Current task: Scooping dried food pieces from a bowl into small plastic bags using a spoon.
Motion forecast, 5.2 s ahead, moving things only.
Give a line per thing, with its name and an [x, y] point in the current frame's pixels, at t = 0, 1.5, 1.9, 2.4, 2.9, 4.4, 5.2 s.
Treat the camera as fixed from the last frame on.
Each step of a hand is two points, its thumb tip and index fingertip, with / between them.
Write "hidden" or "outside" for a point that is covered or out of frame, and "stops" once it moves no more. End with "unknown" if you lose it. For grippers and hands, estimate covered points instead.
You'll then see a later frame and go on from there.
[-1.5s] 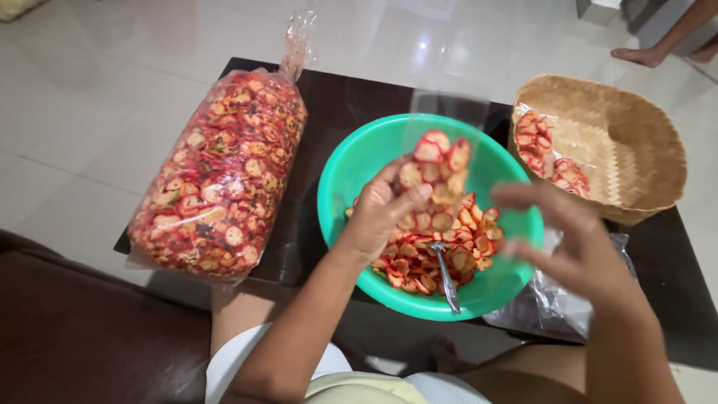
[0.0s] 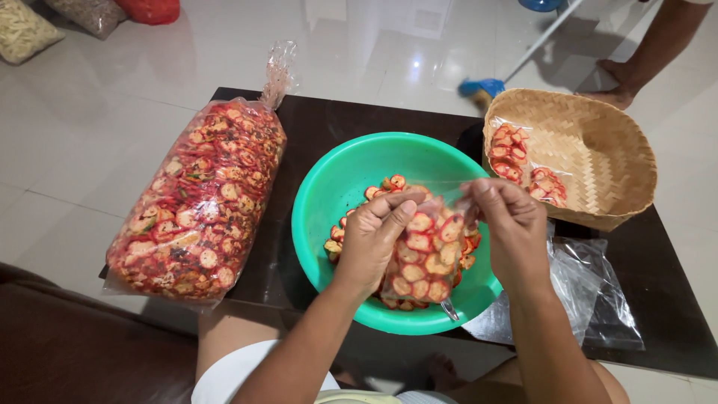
left hand: [411, 202]/[421, 195] [400, 194]/[410, 189] [400, 197]/[413, 188] [395, 200]/[408, 192] [407, 206]/[415, 192] [409, 211]/[390, 201] [377, 189]/[383, 163]
right hand: [481, 183]/[467, 189] [455, 210]/[454, 186] [461, 197]/[450, 201] [464, 198]/[449, 196] [455, 206]/[442, 202] [474, 205]/[464, 189] [454, 203]/[452, 207]

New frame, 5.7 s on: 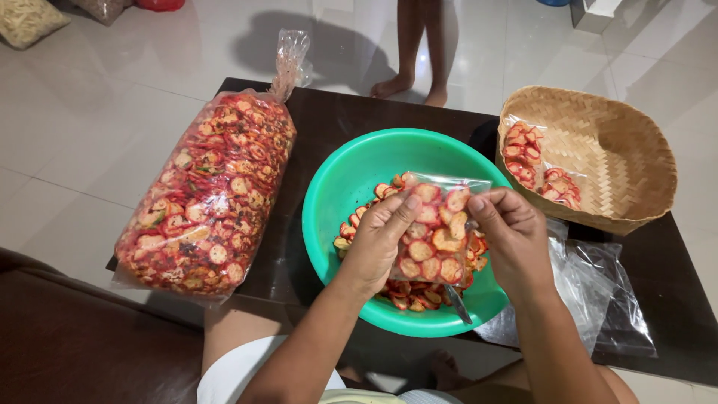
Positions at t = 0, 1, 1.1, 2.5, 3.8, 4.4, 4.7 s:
small clear plastic bag of red-rimmed crackers: [435, 230] [437, 215] [435, 208] [447, 256] [403, 222] [407, 230] [409, 227]
left hand: [412, 206]/[430, 198] [450, 249]/[430, 180] [425, 239]/[421, 182] [414, 232]/[447, 182] [383, 195]/[411, 172] [389, 197]/[419, 183] [365, 185]/[399, 168]
right hand: [477, 198]/[472, 207] [439, 234]/[435, 226] [432, 253]/[432, 225] [482, 196]/[474, 214] [387, 293]/[395, 212] [403, 268]/[401, 201] [449, 272]/[420, 208]

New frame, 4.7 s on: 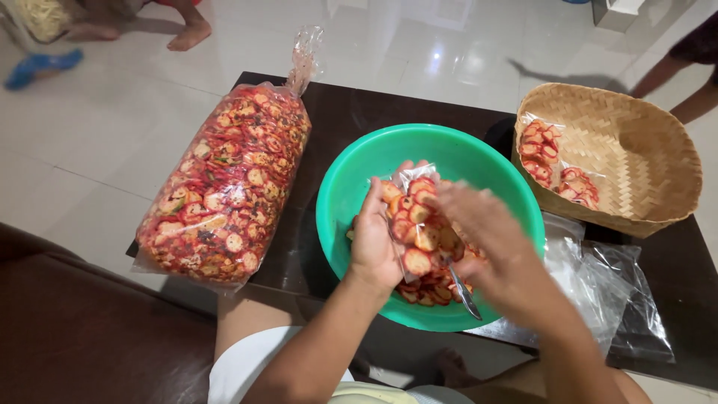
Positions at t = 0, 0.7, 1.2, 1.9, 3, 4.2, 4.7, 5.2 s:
small clear plastic bag of red-rimmed crackers: [420, 222] [417, 221] [411, 217] [429, 235] [446, 244] [442, 235] [444, 242] [450, 245]
left hand: [375, 179]/[410, 162] [371, 186]/[401, 176] [379, 181]/[415, 166] [393, 187]/[427, 177] [418, 199]/[442, 183] [419, 204]/[419, 208] [404, 196]/[409, 171] [422, 216]/[430, 200]
right hand: [461, 267]/[431, 202] [479, 230]/[466, 181] [413, 267]/[417, 198] [466, 254]/[458, 181] [477, 195]/[477, 197] [485, 207]/[488, 210] [492, 206]/[493, 209] [495, 200]/[493, 203]

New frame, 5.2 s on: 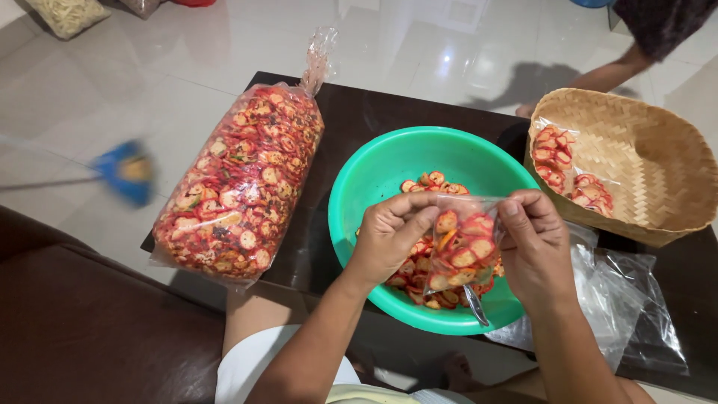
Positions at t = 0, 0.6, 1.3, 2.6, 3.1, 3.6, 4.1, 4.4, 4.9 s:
small clear plastic bag of red-rimmed crackers: [463, 244] [465, 248] [470, 250] [447, 238] [452, 247] [425, 222] stops
left hand: [437, 213]/[445, 198] [444, 226]/[449, 206] [451, 234]/[456, 220] [428, 187]/[434, 185] [447, 219]/[455, 179] [387, 183]/[410, 166] [384, 188]/[408, 180] [382, 180]/[427, 173] [382, 183]/[434, 176]
right hand: [510, 200]/[508, 203] [504, 208]/[504, 212] [510, 210]/[507, 215] [474, 208]/[468, 222] [479, 206]/[474, 217] [450, 270]/[455, 195] [468, 241]/[465, 184] [407, 283]/[415, 214] [414, 264]/[422, 199]

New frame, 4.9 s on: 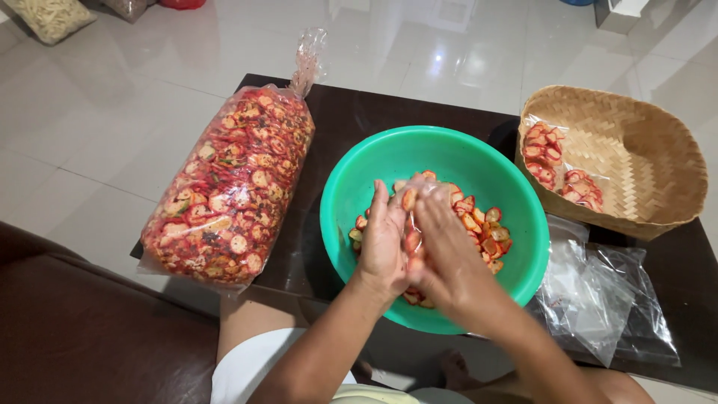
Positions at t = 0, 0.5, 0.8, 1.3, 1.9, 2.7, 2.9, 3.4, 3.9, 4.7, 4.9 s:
small clear plastic bag of red-rimmed crackers: [415, 224] [423, 233] [431, 237] [445, 238] [450, 242] [449, 245] [444, 246] [420, 223] [441, 237] [430, 213] [421, 205]
left hand: [374, 186]/[427, 178] [410, 196]/[430, 186] [414, 203]/[432, 173] [418, 207]/[427, 201] [423, 202]/[438, 202] [424, 202]/[438, 203] [423, 201]/[437, 202] [391, 187]/[404, 189] [416, 195]/[432, 196] [399, 171]/[419, 165] [394, 173]/[413, 166]
right hand: [407, 267]/[415, 201] [432, 253]/[421, 201] [491, 200]/[484, 174] [478, 197]/[473, 205] [480, 192]/[477, 206] [480, 197]/[477, 204] [478, 197]/[474, 202] [497, 189]/[482, 174] [471, 198]/[470, 201] [467, 188]/[457, 186] [449, 175]/[442, 178]

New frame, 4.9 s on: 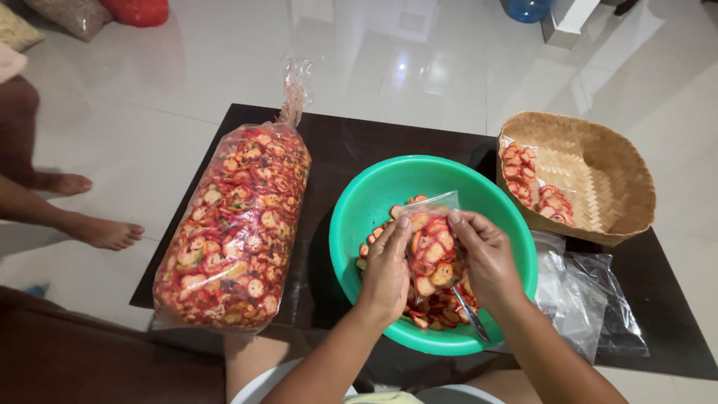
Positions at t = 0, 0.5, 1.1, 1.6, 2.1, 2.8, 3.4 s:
small clear plastic bag of red-rimmed crackers: [432, 245] [411, 236] [426, 226] [453, 233] [403, 230] [424, 246] [434, 250]
left hand: [408, 220]/[423, 211] [385, 202]/[408, 199] [391, 195]/[435, 191] [413, 191]/[462, 191] [392, 206]/[415, 196] [415, 223]/[424, 213] [421, 227]/[431, 215]
right hand: [453, 215]/[446, 216] [444, 207]/[435, 196] [420, 263]/[430, 206] [472, 249]/[467, 198] [434, 260]/[435, 207] [463, 210]/[460, 215] [467, 215]/[466, 219]

